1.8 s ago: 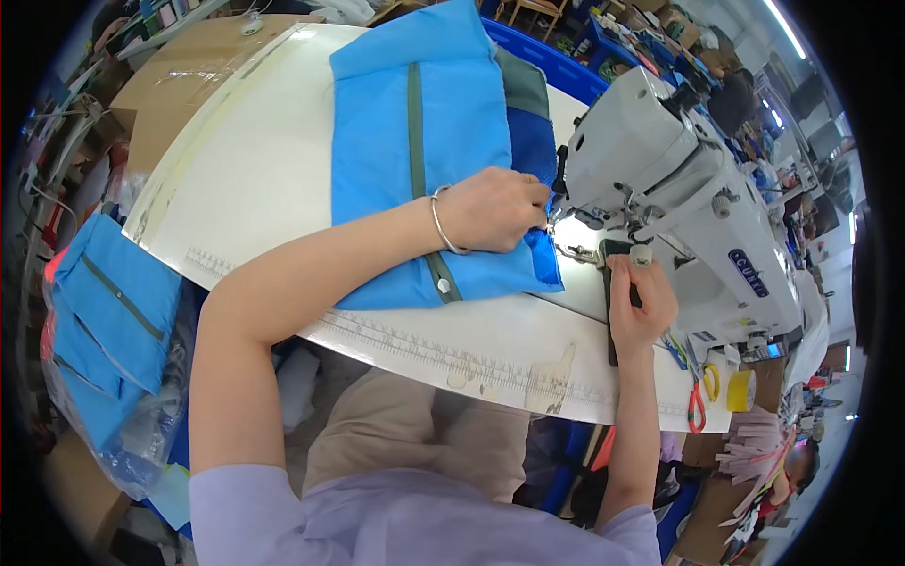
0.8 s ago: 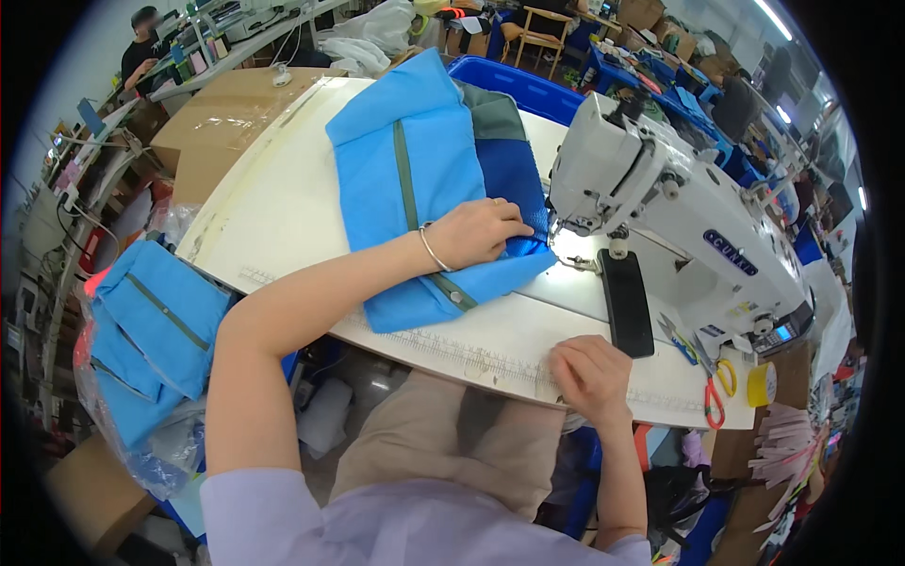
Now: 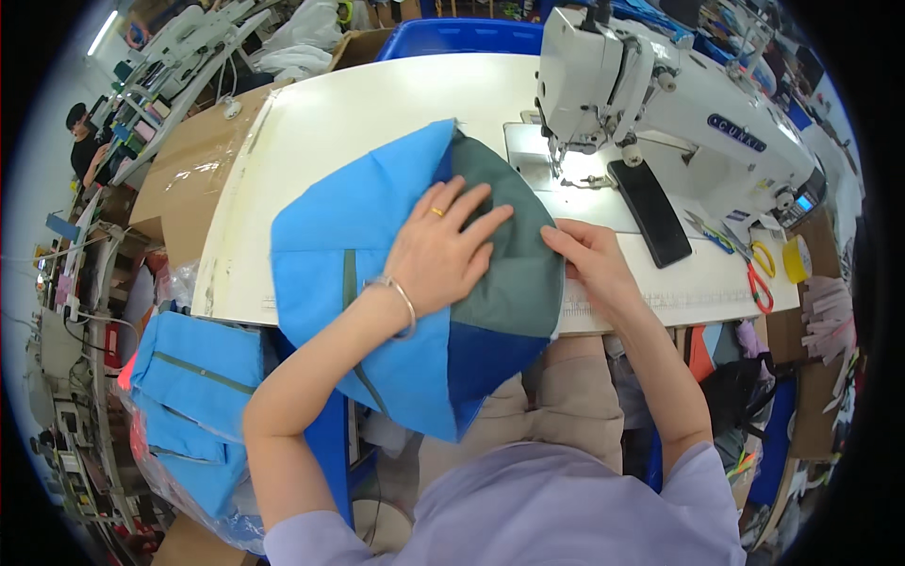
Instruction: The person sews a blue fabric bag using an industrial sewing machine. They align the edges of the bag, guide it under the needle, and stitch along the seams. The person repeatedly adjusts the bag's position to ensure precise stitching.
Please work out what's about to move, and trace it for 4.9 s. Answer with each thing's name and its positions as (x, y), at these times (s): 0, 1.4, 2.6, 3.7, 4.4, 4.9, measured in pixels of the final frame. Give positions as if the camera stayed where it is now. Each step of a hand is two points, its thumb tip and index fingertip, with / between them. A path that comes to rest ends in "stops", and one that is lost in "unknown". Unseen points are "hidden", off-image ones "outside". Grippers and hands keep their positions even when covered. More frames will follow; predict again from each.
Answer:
blue fabric bag with green zipper and mesh lining: (413, 276) (382, 295) (266, 361) (419, 287) (443, 284) (464, 281)
left hand: (481, 247)/(507, 209) (399, 159)/(403, 138) (87, 448)/(80, 423) (473, 218)/(475, 178) (506, 186)/(490, 155) (521, 162)/(511, 131)
right hand: (543, 231)/(531, 230) (475, 403)/(474, 363) (507, 388)/(505, 344) (491, 367)/(466, 367) (487, 435)/(490, 448) (513, 409)/(506, 409)

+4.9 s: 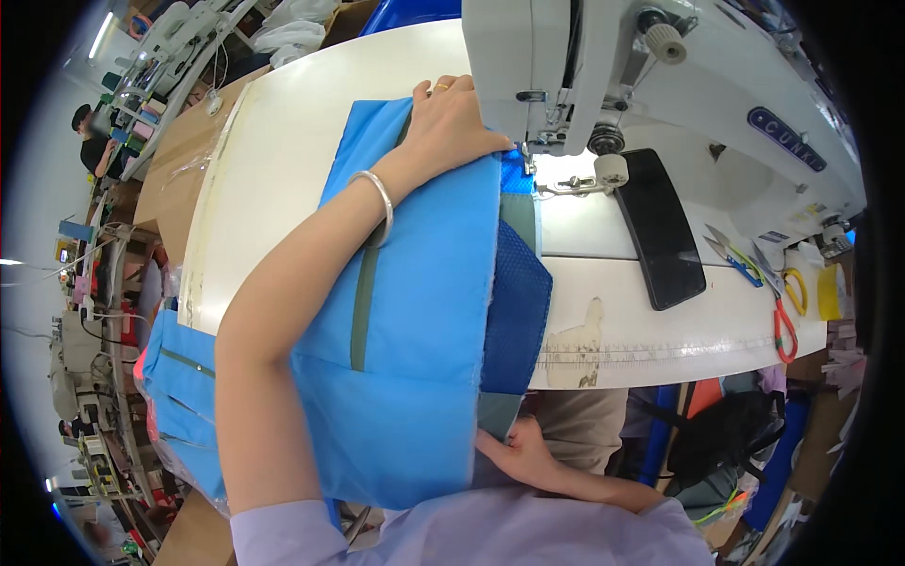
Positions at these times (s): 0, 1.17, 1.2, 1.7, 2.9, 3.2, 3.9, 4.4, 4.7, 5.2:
blue fabric bag with green zipper and mesh lining: (421, 297) (407, 290) (407, 290) (399, 290) (413, 280) (416, 284) (400, 274) (403, 284) (407, 282) (411, 266)
left hand: (503, 148)/(492, 109) (441, 209)/(453, 203) (439, 211)/(447, 205) (436, 228)/(459, 223) (479, 242)/(471, 235) (476, 234)/(464, 229) (479, 200)/(481, 221) (492, 240)/(504, 231) (487, 229)/(488, 227) (498, 195)/(501, 183)
right hand: (469, 435)/(466, 432) (566, 351)/(564, 338) (586, 316)/(580, 302) (507, 212)/(496, 213) (580, 416)/(575, 385) (482, 477)/(459, 426) (506, 236)/(504, 217) (521, 244)/(520, 218) (527, 249)/(526, 235) (532, 342)/(529, 321)

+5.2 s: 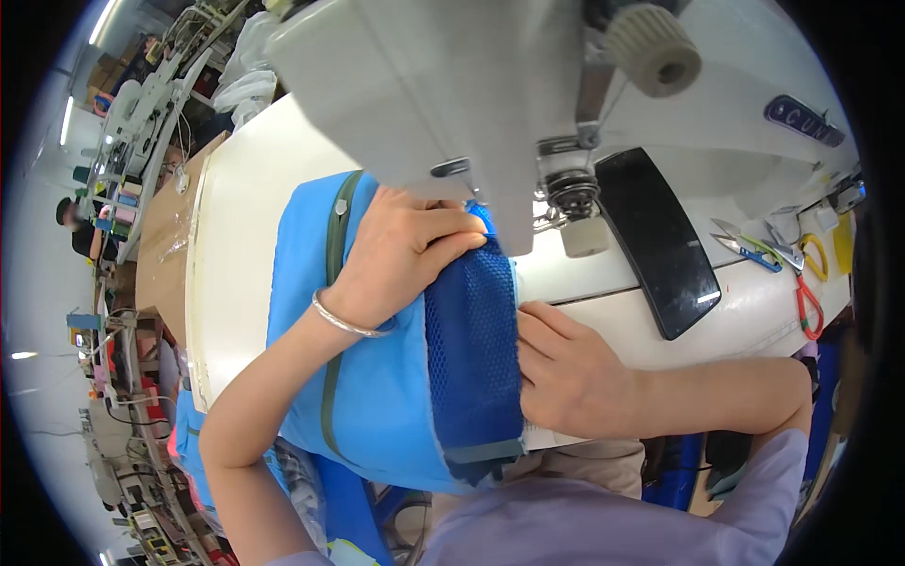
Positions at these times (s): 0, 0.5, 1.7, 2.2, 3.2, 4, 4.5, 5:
blue fabric bag with green zipper and mesh lining: (393, 340) (397, 355) (399, 348) (407, 328) (408, 325) (398, 339) (394, 339) (395, 349)
left hand: (470, 241)/(472, 225) (466, 245)/(475, 229) (428, 254)/(475, 238) (441, 247)/(481, 229) (453, 242)/(494, 213) (456, 334)/(485, 298) (434, 320)/(496, 284) (431, 283)/(495, 261)
right hand: (536, 389)/(530, 369) (516, 397)/(518, 373) (534, 335)/(529, 322) (554, 324)/(547, 302) (560, 339)/(550, 315) (533, 370)/(533, 352) (525, 382)/(528, 367) (533, 390)/(535, 368)

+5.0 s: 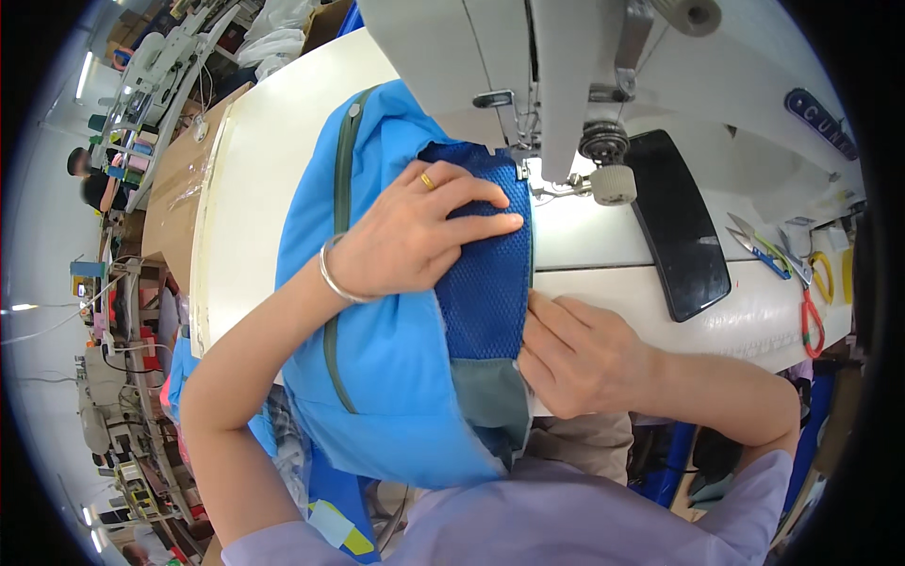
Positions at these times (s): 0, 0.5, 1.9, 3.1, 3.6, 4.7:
blue fabric bag with green zipper and mesh lining: (403, 300) (397, 277) (396, 330) (395, 295) (391, 268) (391, 273)
left hand: (446, 239)/(513, 222) (460, 320)/(513, 282) (463, 289)/(512, 264) (478, 280)/(494, 265) (479, 289)/(509, 267) (481, 211)/(524, 189)
right hand: (538, 358)/(543, 335) (530, 364)/(532, 337) (516, 387)/(518, 358) (546, 283)/(545, 269) (555, 278)/(558, 276) (549, 266)/(529, 233)

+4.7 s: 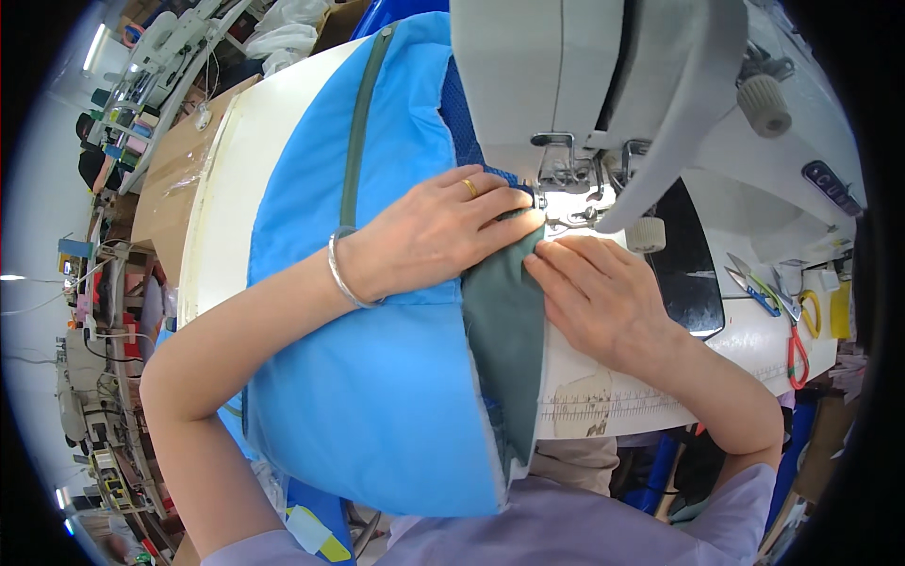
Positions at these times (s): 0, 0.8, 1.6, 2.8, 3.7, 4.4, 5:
blue fabric bag with green zipper and mesh lining: (396, 290) (398, 289) (393, 281) (371, 318) (396, 362) (411, 389) (412, 363)
left hand: (490, 234)/(536, 216) (489, 226)/(520, 208) (484, 207)/(521, 190) (412, 508)/(426, 487) (489, 285)/(527, 289) (500, 347)/(516, 360) (494, 342)/(518, 356)
right hand: (553, 293)/(538, 261) (547, 288)/(536, 251) (550, 282)/(538, 242) (464, 491)/(453, 478) (427, 527)/(432, 498) outside/(446, 563) outside/(448, 549)

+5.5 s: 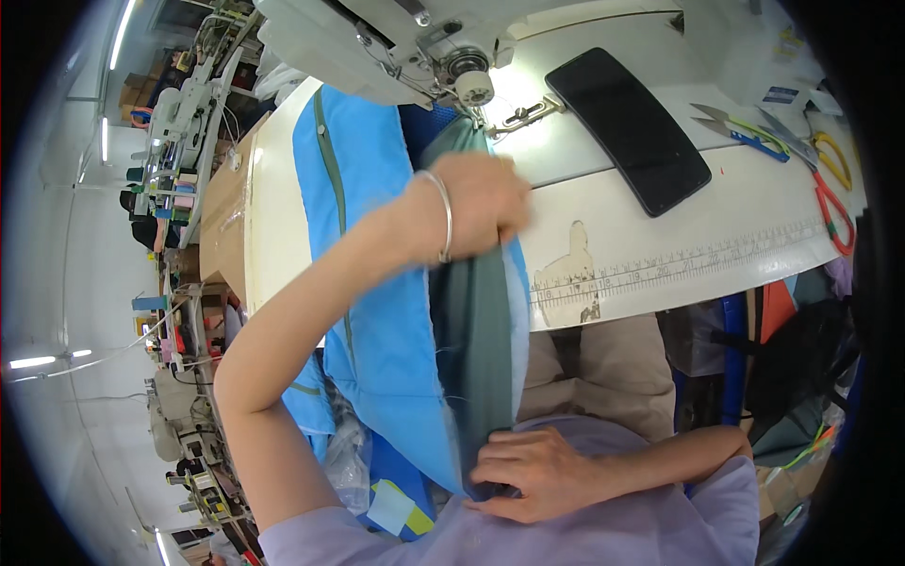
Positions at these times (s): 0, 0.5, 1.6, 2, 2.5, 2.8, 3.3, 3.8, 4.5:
blue fabric bag with green zipper and mesh lining: (410, 283) (400, 251) (407, 238) (404, 240) (395, 231) (399, 223) (398, 204) (391, 232) (364, 328)
left hand: (494, 230)/(488, 234) (478, 297)/(494, 305) (499, 290)/(508, 273) (493, 292)/(526, 261) (477, 290)/(518, 253) (484, 279)/(522, 247) (476, 203)/(508, 174) (294, 208)/(307, 208) (397, 386)/(419, 383)
right hand: (474, 505)/(476, 481) (552, 332)/(534, 304) (557, 342)/(535, 311) (551, 333)/(530, 305) (523, 347)/(508, 314) (530, 333)/(512, 310) (528, 258)/(504, 233) (498, 238)/(507, 229) (488, 488)/(471, 477)

